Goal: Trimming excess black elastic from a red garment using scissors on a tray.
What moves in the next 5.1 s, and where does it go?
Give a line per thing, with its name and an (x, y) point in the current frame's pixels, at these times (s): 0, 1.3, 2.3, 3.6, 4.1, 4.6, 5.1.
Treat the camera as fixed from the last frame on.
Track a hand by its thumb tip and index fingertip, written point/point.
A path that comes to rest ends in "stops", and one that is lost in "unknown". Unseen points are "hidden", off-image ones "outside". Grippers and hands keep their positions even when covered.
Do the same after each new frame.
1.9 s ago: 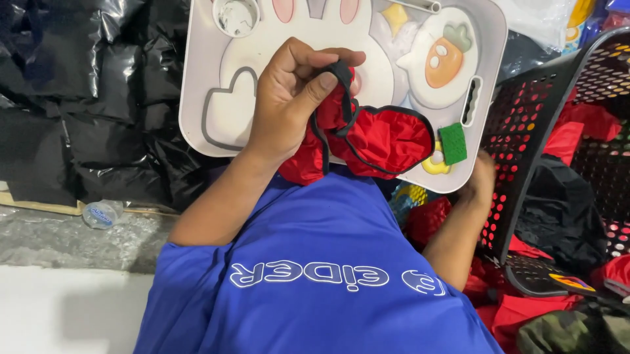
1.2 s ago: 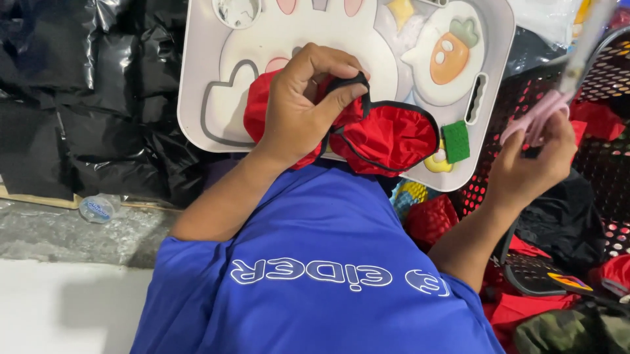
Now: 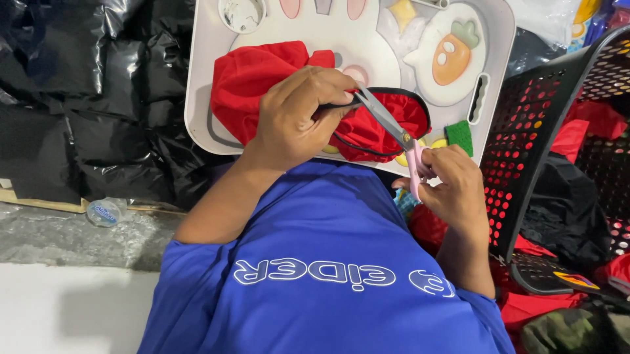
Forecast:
red garment with black elastic trim: (325, 103) (327, 102) (359, 130) (346, 130) (345, 128) (342, 133) (349, 128)
pink-handled scissors: (404, 140) (397, 138) (431, 132) (423, 128) (403, 125) (423, 130) (399, 128)
left hand: (344, 91)/(343, 102) (365, 97)/(355, 105) (348, 91)/(344, 79) (348, 90)/(350, 73) (349, 97)/(352, 80) (350, 93)/(354, 83) (351, 100)/(336, 66)
right hand: (391, 182)/(425, 175) (377, 183)/(406, 165) (395, 181)/(416, 158) (389, 178)/(423, 156) (386, 152)/(428, 161) (391, 159)/(424, 162) (371, 173)/(402, 166)

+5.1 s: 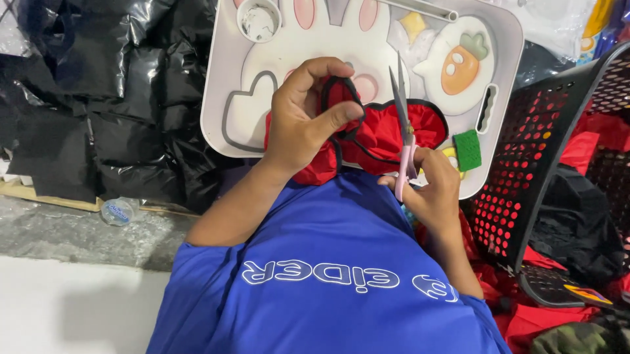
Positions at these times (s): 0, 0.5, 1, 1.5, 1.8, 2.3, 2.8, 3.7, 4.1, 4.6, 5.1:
pink-handled scissors: (407, 135) (408, 140) (407, 142) (414, 141) (411, 144) (412, 146) (408, 148) (407, 149) (412, 146) stops
left hand: (361, 106)/(347, 74) (360, 109)/(358, 77) (357, 105)/(350, 81) (356, 102)/(350, 87) (354, 104)/(347, 91) (351, 103)/(344, 92) (352, 104)/(346, 94) (357, 106)/(353, 98) (354, 106)/(349, 96) (353, 105)/(349, 95) (347, 100)/(343, 90)
right hand: (378, 178)/(408, 172) (380, 185)/(414, 174) (426, 181)/(423, 167) (430, 167)/(441, 170) (419, 167)/(435, 173) (417, 176)/(422, 172) (431, 179)/(426, 172) (410, 162)/(427, 174) (425, 171)/(424, 173) (412, 170)/(426, 176) (431, 174)/(426, 173)

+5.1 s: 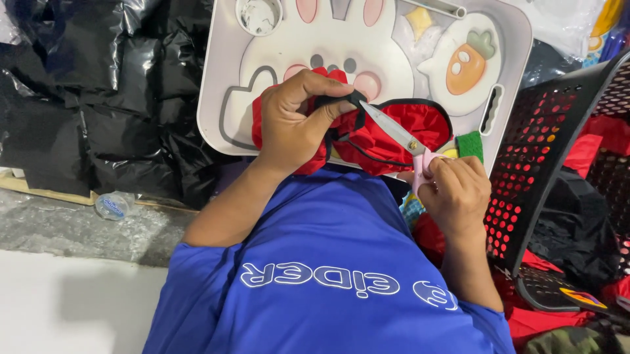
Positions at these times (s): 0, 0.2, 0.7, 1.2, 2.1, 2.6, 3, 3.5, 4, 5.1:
red garment with black elastic trim: (354, 126) (354, 128) (357, 127) (381, 130) (398, 134) (402, 134) (399, 135) (401, 131) (433, 117) (389, 143)
pink-handled scissors: (412, 146) (418, 148) (410, 147) (487, 91) (477, 77) (478, 78) (478, 79) (475, 73) (490, 79) (490, 79)
left hand: (352, 101)/(347, 90) (355, 103)/(349, 92) (354, 106)/(348, 94) (363, 110)/(363, 108) (392, 106)/(408, 104) (398, 121)/(391, 119) (399, 124)/(409, 118) (393, 115)/(407, 108) (393, 102)/(416, 91) (376, 111)/(404, 104)
right hand: (435, 177)/(430, 177) (431, 182)/(427, 179) (429, 179)/(425, 177) (486, 117)/(498, 134) (480, 89)/(503, 114) (483, 91)/(495, 115) (504, 117)/(501, 122) (490, 107)/(497, 92) outside/(492, 352) (415, 129)/(415, 121)

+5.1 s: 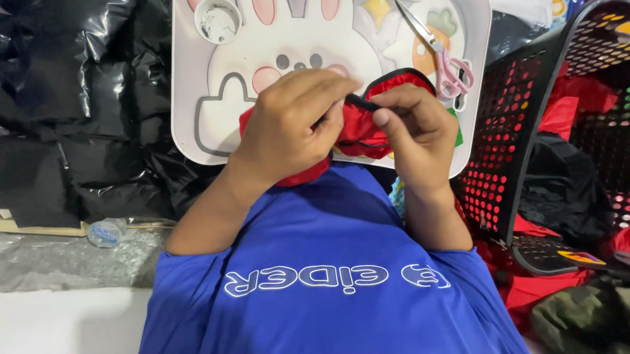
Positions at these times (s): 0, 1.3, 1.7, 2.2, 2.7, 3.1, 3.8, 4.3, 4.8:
left hand: (333, 95)/(357, 84) (349, 111)/(349, 120) (336, 95)/(353, 109) (335, 95)/(341, 114) (338, 100)/(352, 119) (355, 131)/(357, 121) (341, 126)/(351, 122) stops
right hand: (378, 109)/(377, 101) (368, 125)/(377, 112) (368, 123)/(390, 109) (372, 118)/(373, 106) (372, 115)/(372, 118) (365, 114)/(365, 116) (363, 121)/(363, 122) (375, 127)/(368, 128) (378, 126)/(390, 112)

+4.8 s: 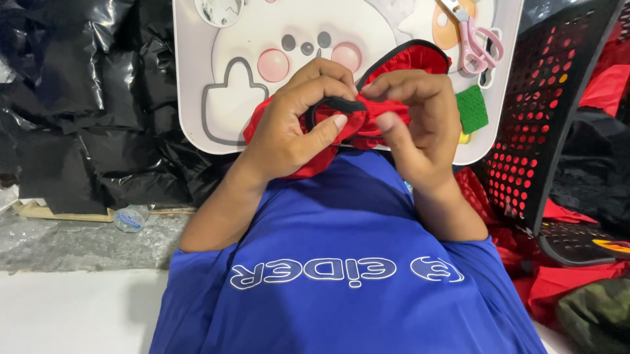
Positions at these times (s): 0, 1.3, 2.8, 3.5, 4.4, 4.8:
red garment with black elastic trim: (354, 114) (335, 89) (313, 85) (312, 82) (308, 78) (307, 76)
left hand: (344, 118)/(355, 108) (267, 81)/(274, 92) (294, 98)/(309, 110) (255, 97)/(267, 106) (284, 101)/(292, 98) (283, 102)/(293, 85)
right hand: (385, 113)/(398, 97) (388, 88)/(394, 98) (356, 116)/(357, 110) (356, 116)/(367, 116) (358, 114)/(360, 112) (352, 113)/(362, 115)

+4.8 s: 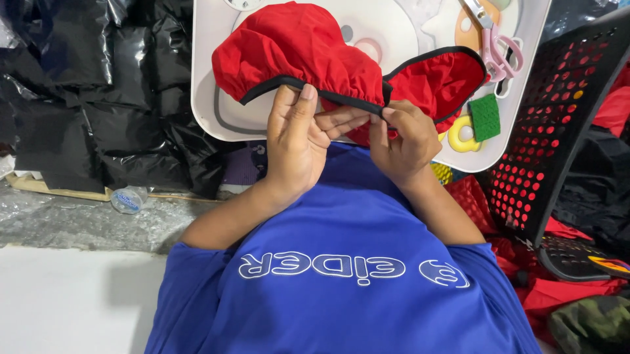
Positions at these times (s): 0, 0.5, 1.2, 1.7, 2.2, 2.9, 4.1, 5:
red garment with black elastic trim: (335, 69) (340, 67) (339, 67) (342, 66) (339, 67) (334, 66) (224, 64) (297, 76)
left hand: (307, 93)/(318, 77) (324, 96)/(332, 82) (305, 92)/(316, 71) (310, 92)/(320, 70) (315, 96)/(309, 61) (315, 99)/(312, 76) (271, 86)/(304, 75) (326, 91)/(356, 101)
right hand: (376, 111)/(386, 114) (377, 112)/(389, 110) (380, 109)/(379, 98) (382, 102)/(391, 92) (383, 99)/(379, 96) (375, 100)/(380, 95) (359, 76)/(363, 72) (384, 109)/(402, 94)

